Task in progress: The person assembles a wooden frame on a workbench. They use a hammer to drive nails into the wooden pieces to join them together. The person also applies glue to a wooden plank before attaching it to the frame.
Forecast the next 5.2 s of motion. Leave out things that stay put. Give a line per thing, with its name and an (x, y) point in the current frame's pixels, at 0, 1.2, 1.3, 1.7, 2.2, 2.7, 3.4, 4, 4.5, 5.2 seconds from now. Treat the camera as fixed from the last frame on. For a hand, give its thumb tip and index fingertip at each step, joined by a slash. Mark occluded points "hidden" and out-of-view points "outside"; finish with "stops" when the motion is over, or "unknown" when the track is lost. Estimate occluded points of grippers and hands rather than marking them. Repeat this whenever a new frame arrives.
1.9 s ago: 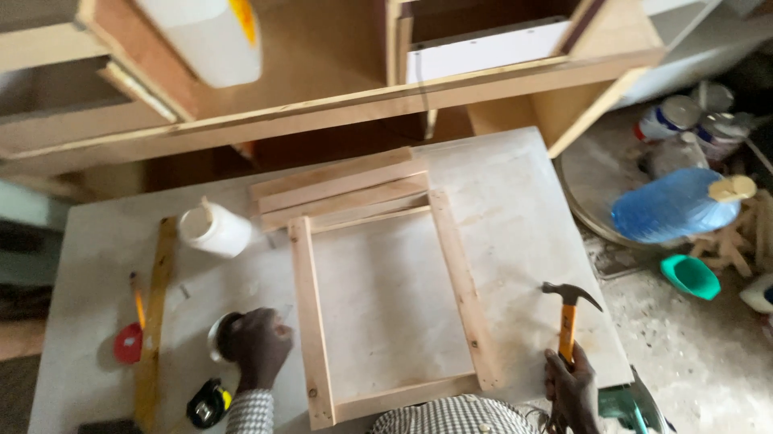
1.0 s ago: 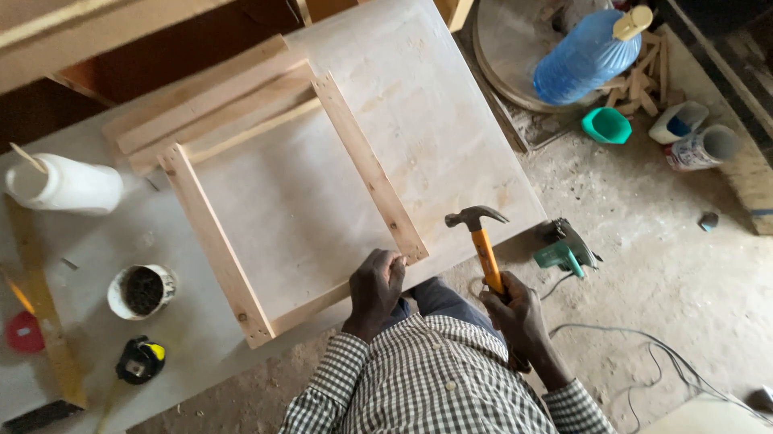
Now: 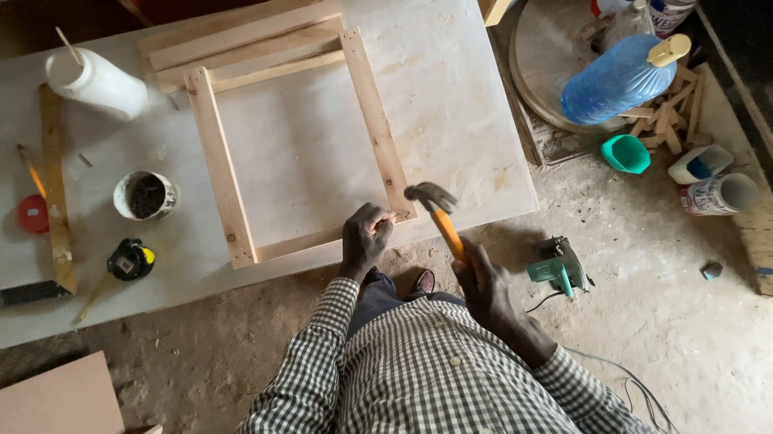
claw hammer with orange handle: (454, 241) (461, 255) (458, 255) (477, 270) (457, 241) (461, 244) (470, 218) (429, 155) (377, 35) (391, 14)
long metal nail: (394, 217) (389, 219) (389, 220) (385, 217) (381, 213) (383, 215) (333, 156) (302, 7) outside outside
left hand: (392, 218)/(393, 217) (384, 220)/(387, 218) (383, 224)/(387, 221) (384, 225)/(388, 222) (376, 217)/(378, 214) (377, 220)/(379, 220) (329, 169)/(329, 165) (298, 20)/(301, 23) (320, 22)/(320, 19) (319, 13)/(318, 9)
right hand: (453, 264)/(453, 242) (455, 271)/(461, 269) (452, 271)/(458, 269) (462, 279)/(463, 269) (448, 258)/(459, 261) (451, 263)/(455, 267) (460, 232)/(475, 244) (421, 169)/(432, 182) (370, 46)/(382, 58) (381, 26)/(391, 36)

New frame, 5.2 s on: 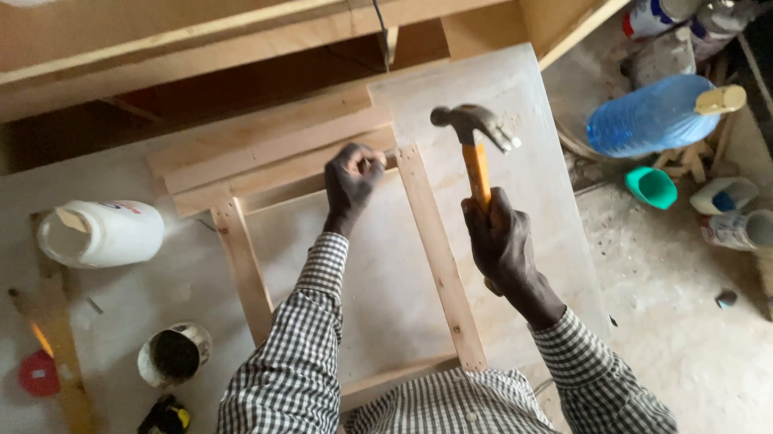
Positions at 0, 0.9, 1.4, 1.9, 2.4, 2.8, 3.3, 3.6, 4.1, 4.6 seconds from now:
claw hammer with orange handle: (481, 193) (459, 199) (484, 208) (494, 201) (527, 241) (556, 279) (547, 280) (551, 301) (548, 291) (548, 291)
long metal nail: (386, 159) (392, 159) (398, 154) (398, 155) (378, 132) (270, 232) (161, 332) (106, 383) stops
left hand: (378, 162)/(378, 159) (389, 169)/(389, 166) (391, 156)/(389, 154) (392, 161)/(391, 158) (373, 147)/(368, 145) (216, 332)/(206, 326) (103, 400)/(98, 395) (226, 392)/(213, 384) (298, 382)/(258, 360) (248, 292)/(211, 270)
right hand: (468, 209)/(478, 216) (456, 217)/(470, 220) (474, 216)/(478, 236) (468, 207)/(472, 216) (519, 245)/(517, 268) (543, 292)/(545, 314) (537, 303)/(550, 308) (556, 362)/(570, 343) (499, 333)/(503, 316) (459, 342)/(473, 318)

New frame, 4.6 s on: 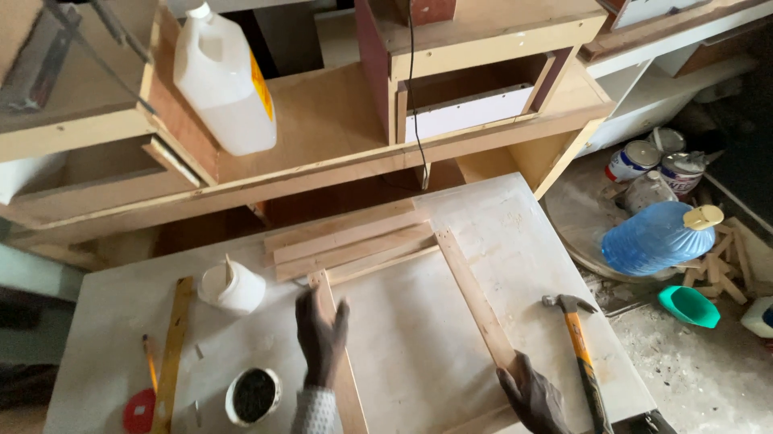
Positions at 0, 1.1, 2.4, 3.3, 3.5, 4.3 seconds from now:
light wooden plank: (350, 236) (451, 240) (509, 276) stops
light wooden plank: (355, 252) (355, 252) (350, 251) (427, 326) (440, 347) (412, 351)
left hand: (343, 300)/(321, 284) (439, 227)/(447, 231) (364, 237)/(375, 230) (423, 310)/(410, 299) (425, 330)/(419, 312) (408, 405)/(397, 386)
right hand: (500, 369)/(510, 356) (506, 324)/(549, 290) (483, 350)/(501, 316) (539, 396)/(490, 411) outside (430, 431)/(441, 417)

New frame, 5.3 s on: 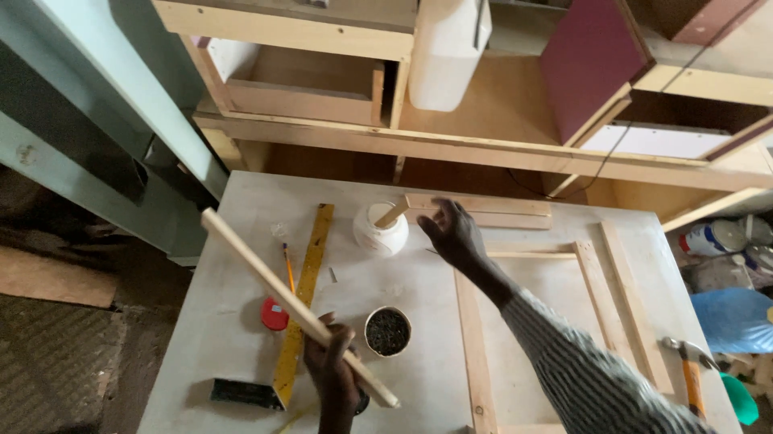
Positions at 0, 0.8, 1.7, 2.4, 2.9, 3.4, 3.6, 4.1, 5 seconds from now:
light wooden plank: (300, 309) (253, 312) (251, 321) (281, 298) (280, 290) (280, 292) (286, 287) (271, 265) (318, 316)
small wooden glue stick: (393, 213) (430, 239) (420, 251) (458, 338) (445, 353) (448, 364) (448, 356) (481, 350) (492, 347)
left hand: (351, 333)/(333, 320) (299, 325)/(295, 313) (288, 341)/(288, 304) (314, 307)/(315, 278) (325, 307)/(323, 273) (328, 307)/(324, 274) (323, 305)/(332, 271) (302, 265)/(294, 258) (360, 314)/(396, 300)
right hand: (421, 222)/(432, 210) (454, 253)/(452, 247) (412, 236)/(393, 239) (457, 340)/(457, 344) (449, 358)/(445, 351) (450, 372)/(447, 365) (451, 365)/(449, 360) (483, 357)/(475, 362) (500, 349)/(497, 345)

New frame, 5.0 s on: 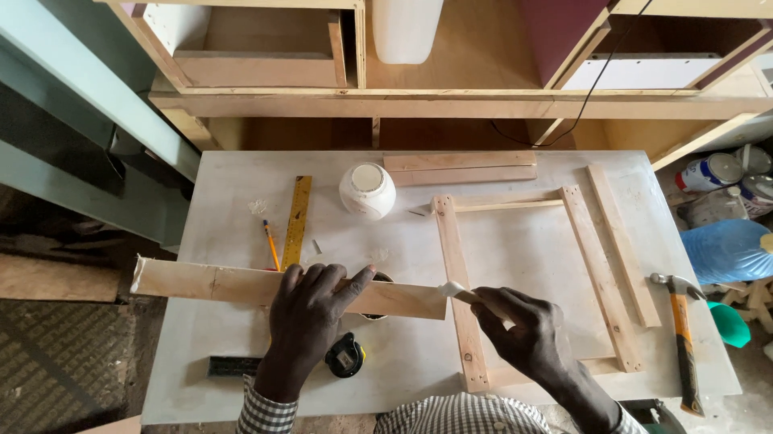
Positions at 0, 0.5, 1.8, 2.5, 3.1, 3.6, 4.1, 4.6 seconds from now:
light wooden plank: (290, 289) (277, 293) (279, 199) (623, 313) (670, 323) (716, 371) (687, 355) (694, 393)
light wooden plank: (461, 175) (461, 175) (461, 175) (461, 175) (473, 184) (559, 139) (493, 286) (509, 296)
small wooden glue stick: (473, 301) (465, 299) (381, 172) stops
left hand: (334, 283)/(369, 265) (319, 292)/(351, 266) (339, 222)/(334, 185) (468, 171)/(467, 159) (477, 183)/(475, 175) (554, 148)/(554, 139) (486, 284)/(484, 274) (513, 306)/(511, 306)
right hand: (478, 303)/(474, 299) (463, 304)/(459, 296) (438, 292)/(427, 272) (639, 382)/(639, 365) (695, 381)/(698, 365) (726, 425)/(735, 410) (704, 414)/(711, 396) outside/(715, 431)

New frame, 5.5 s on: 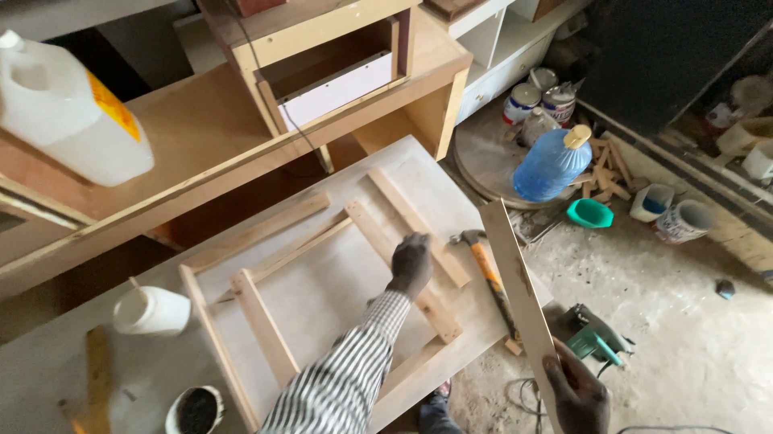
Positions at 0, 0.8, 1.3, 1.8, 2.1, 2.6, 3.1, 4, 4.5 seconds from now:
light wooden plank: (417, 225) (349, 314) (302, 340) (289, 348) (288, 347) (280, 351) (286, 348) stops
light wooden plank: (524, 313) (552, 299) (409, 339) (336, 348) (311, 353) (303, 342) stops
left hand: (422, 255)/(426, 250) (371, 335)/(376, 334) (322, 370)/(322, 369) (308, 380)/(312, 363) (299, 380)/(303, 360) (297, 379)/(295, 365) (299, 377)/(295, 368) (226, 399)/(222, 394) (200, 418)/(204, 418)
right hand: (552, 360)/(554, 342) (573, 350)/(573, 332) (445, 377)/(448, 353) (362, 383)/(367, 361) (326, 376)/(331, 358) (315, 360)/(318, 344) (316, 357)/(319, 342) (347, 346)/(356, 326) outside/(369, 433)

